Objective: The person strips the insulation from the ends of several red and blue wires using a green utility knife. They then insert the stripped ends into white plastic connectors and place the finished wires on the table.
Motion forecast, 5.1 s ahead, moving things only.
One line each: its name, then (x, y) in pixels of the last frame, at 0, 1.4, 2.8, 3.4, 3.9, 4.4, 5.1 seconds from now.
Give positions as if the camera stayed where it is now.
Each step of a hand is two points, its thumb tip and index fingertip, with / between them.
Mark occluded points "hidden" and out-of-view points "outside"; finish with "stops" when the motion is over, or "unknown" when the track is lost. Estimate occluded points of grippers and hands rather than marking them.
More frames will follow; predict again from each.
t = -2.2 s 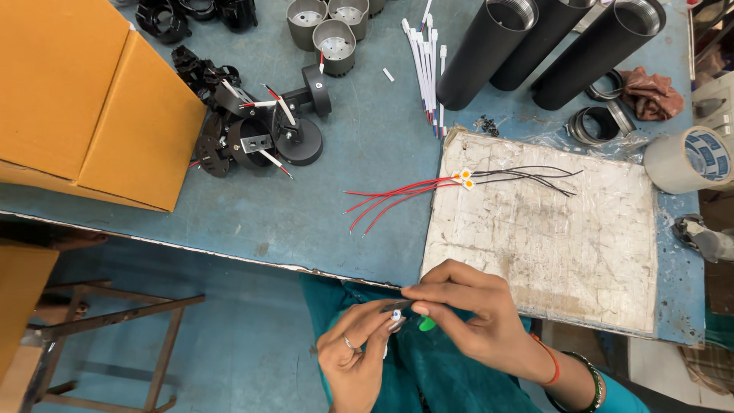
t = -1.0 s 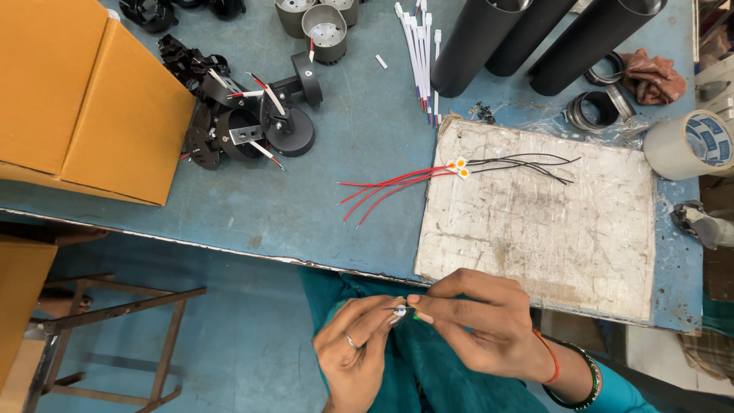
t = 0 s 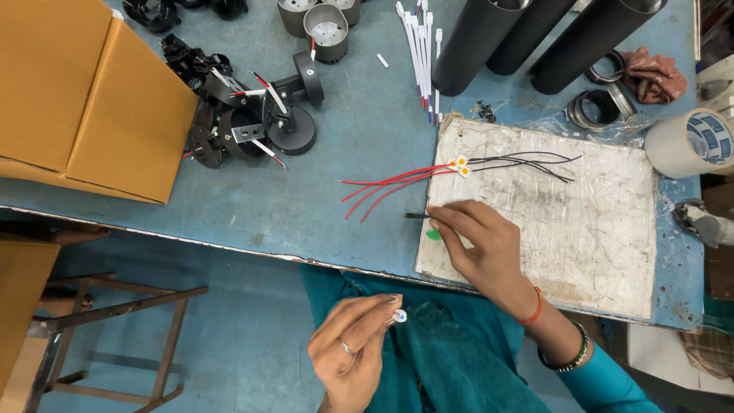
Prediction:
green utility knife: (430, 225) (397, 193) stops
white connector cable with red and blue wires: (398, 317) (407, 330) (391, 316) (386, 302) (394, 318) (391, 300) (387, 303)
left hand: (390, 313)/(393, 298) (399, 312)/(398, 304) (381, 311)/(396, 310) (379, 303)/(388, 296) (388, 308)/(400, 298) (381, 303)/(386, 295) (381, 303)/(385, 297)
right hand: (433, 224)/(427, 207) (405, 334)/(410, 322) (421, 298)/(410, 301) (410, 298)/(406, 281) (425, 302)/(413, 300) (412, 293)/(405, 279) (411, 301)/(395, 282)

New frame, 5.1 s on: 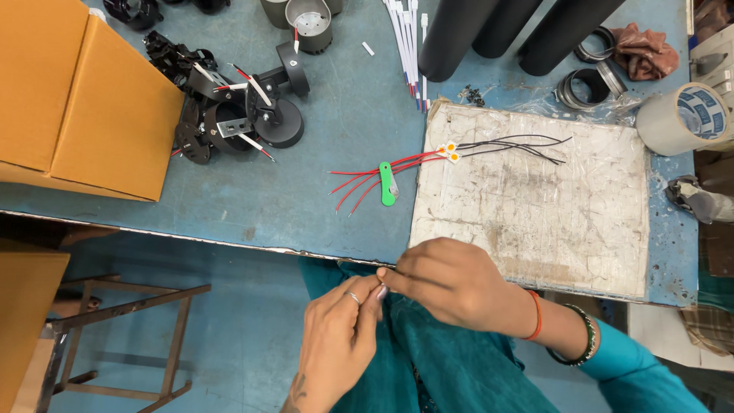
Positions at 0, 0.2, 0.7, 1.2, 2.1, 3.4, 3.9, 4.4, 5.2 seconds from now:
white connector cable with red and blue wires: (381, 291) (390, 312) (326, 273) (379, 225) (408, 189) (340, 172) (331, 171) (406, 243) (414, 249)
white connector cable with red and blue wires: hidden hidden hidden hidden hidden (398, 19) (376, 55) (409, 249) (418, 254)
short white insulation sleeve: hidden hidden (435, 207) hidden hidden hidden hidden hidden (446, 176)
left hand: (375, 291)/(379, 286) (376, 318)/(386, 310) (310, 283)/(313, 270) (375, 234)/(377, 223) (400, 217)/(405, 210) (344, 179)/(342, 164) (331, 178)/(332, 163) (397, 245)/(400, 235) (412, 258)/(415, 249)
right hand: (404, 289)/(387, 270) (418, 305)/(405, 289) (464, 217)/(446, 202) (402, 211)/(398, 200) (430, 135)/(413, 138) (392, 51)/(389, 41) (423, 68)/(407, 48) (423, 225)/(417, 206) (429, 219)/(424, 208)

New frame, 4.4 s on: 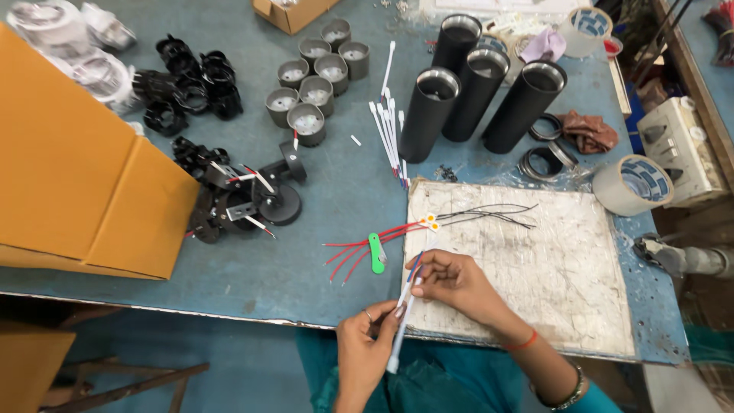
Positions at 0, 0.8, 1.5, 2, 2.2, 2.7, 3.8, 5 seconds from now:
white connector cable with red and blue wires: (401, 312) (410, 318) (410, 318) (410, 319) (411, 319) (399, 311) (372, 295) (405, 342)
white connector cable with red and blue wires: (405, 318) (414, 323) (414, 322) (415, 325) (417, 324) (404, 318) (377, 298) (410, 344)
left hand: (393, 314)/(396, 304) (409, 327)/(411, 317) (410, 329)/(411, 316) (410, 327)/(413, 316) (409, 326)/(414, 316) (400, 316)/(403, 305) (376, 302)/(377, 291) (406, 346)/(412, 335)
right hand: (416, 293)/(409, 274) (421, 287)/(415, 276) (423, 283)/(414, 277) (425, 283)/(416, 275) (424, 284)/(416, 274) (421, 296)/(412, 276) (393, 367)/(390, 332) (421, 308)/(405, 250)

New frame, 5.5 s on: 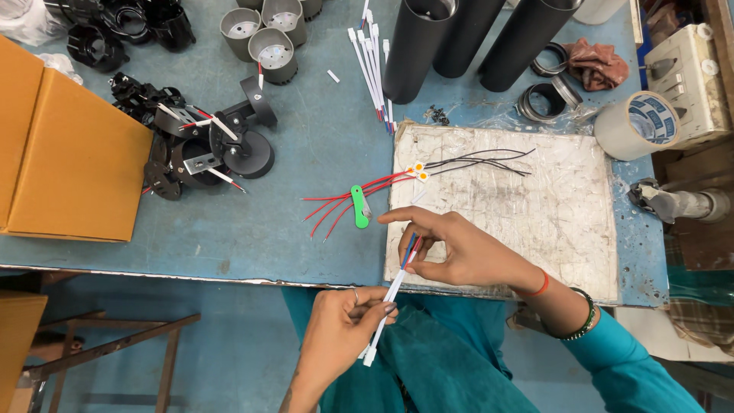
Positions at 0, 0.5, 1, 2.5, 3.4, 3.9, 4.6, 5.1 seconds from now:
green utility knife: (360, 206) (360, 206) (360, 206) (364, 247) (359, 262) stops
white connector cable with red and blue wires: (387, 301) (354, 269) (293, 197) stops
white connector cable with red and blue wires: (389, 304) (384, 280) (376, 265) (333, 268) (344, 248) (354, 253) (356, 254) (361, 255)
left hand: (387, 306)/(392, 297) (348, 282)/(349, 271) (340, 226)/(344, 217) (326, 271)/(331, 260) (339, 261)/(340, 247) (347, 260)/(345, 247) (348, 262)/(347, 251) (353, 265)/(354, 253)
right hand: (410, 270)/(377, 220) (409, 268)/(388, 211) (399, 261)/(395, 213) (374, 258)/(374, 249) (358, 265)/(361, 261) (359, 263)/(360, 259) (366, 260)/(368, 255) (368, 262)/(369, 256)

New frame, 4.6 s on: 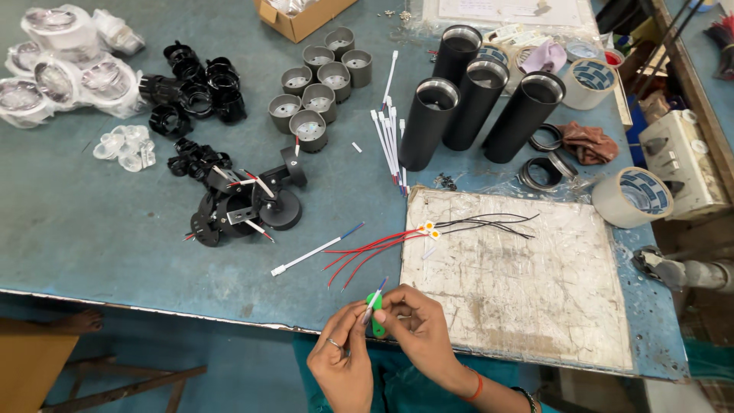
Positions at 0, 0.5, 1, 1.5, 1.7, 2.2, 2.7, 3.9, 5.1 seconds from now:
green utility knife: (376, 314) (377, 316) (381, 312) (384, 336) (392, 339) (407, 335) (390, 344) (386, 351) (381, 349)
white connector cable with red and blue wires: (369, 309) (373, 310) (343, 307) (359, 315) (363, 319) (354, 327) (365, 329) stops
left hand: (361, 316)/(361, 305) (366, 319)/(368, 307) (343, 314)/(341, 302) (353, 321)/(353, 310) (356, 326)/(357, 315) (347, 333)/(350, 325) (363, 337)/(362, 327) (367, 346)/(366, 333) (364, 355)/(365, 328)
right hand: (379, 315)/(380, 310) (380, 317)/(381, 311) (395, 317)/(398, 287) (386, 311)/(374, 325) (384, 318)/(373, 332) (407, 317)/(401, 319) (387, 341)/(388, 331) (381, 342)/(383, 339) (377, 337)/(381, 339)

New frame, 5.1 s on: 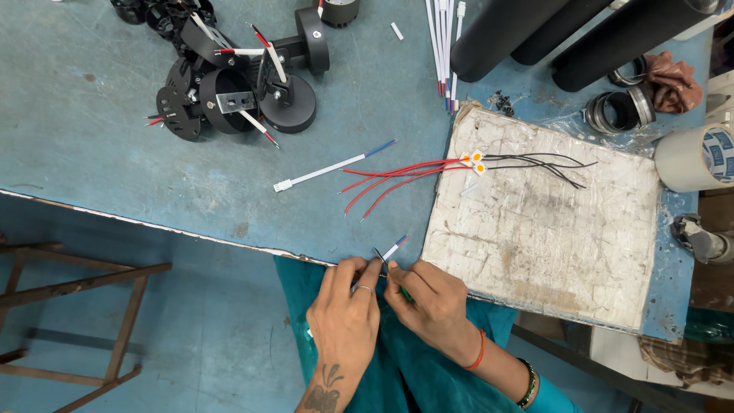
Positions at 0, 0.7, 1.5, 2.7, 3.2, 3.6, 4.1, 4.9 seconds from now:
green utility knife: (400, 288) (392, 275) (391, 275) (384, 266) (382, 265) (383, 259) stops
left hand: (371, 287)/(376, 260) (371, 288)/(375, 257) (370, 285)/(375, 257) (366, 285)/(371, 254) (366, 286)/(373, 253) (363, 285)/(370, 255) (363, 287)/(368, 255) (360, 278)/(363, 246)

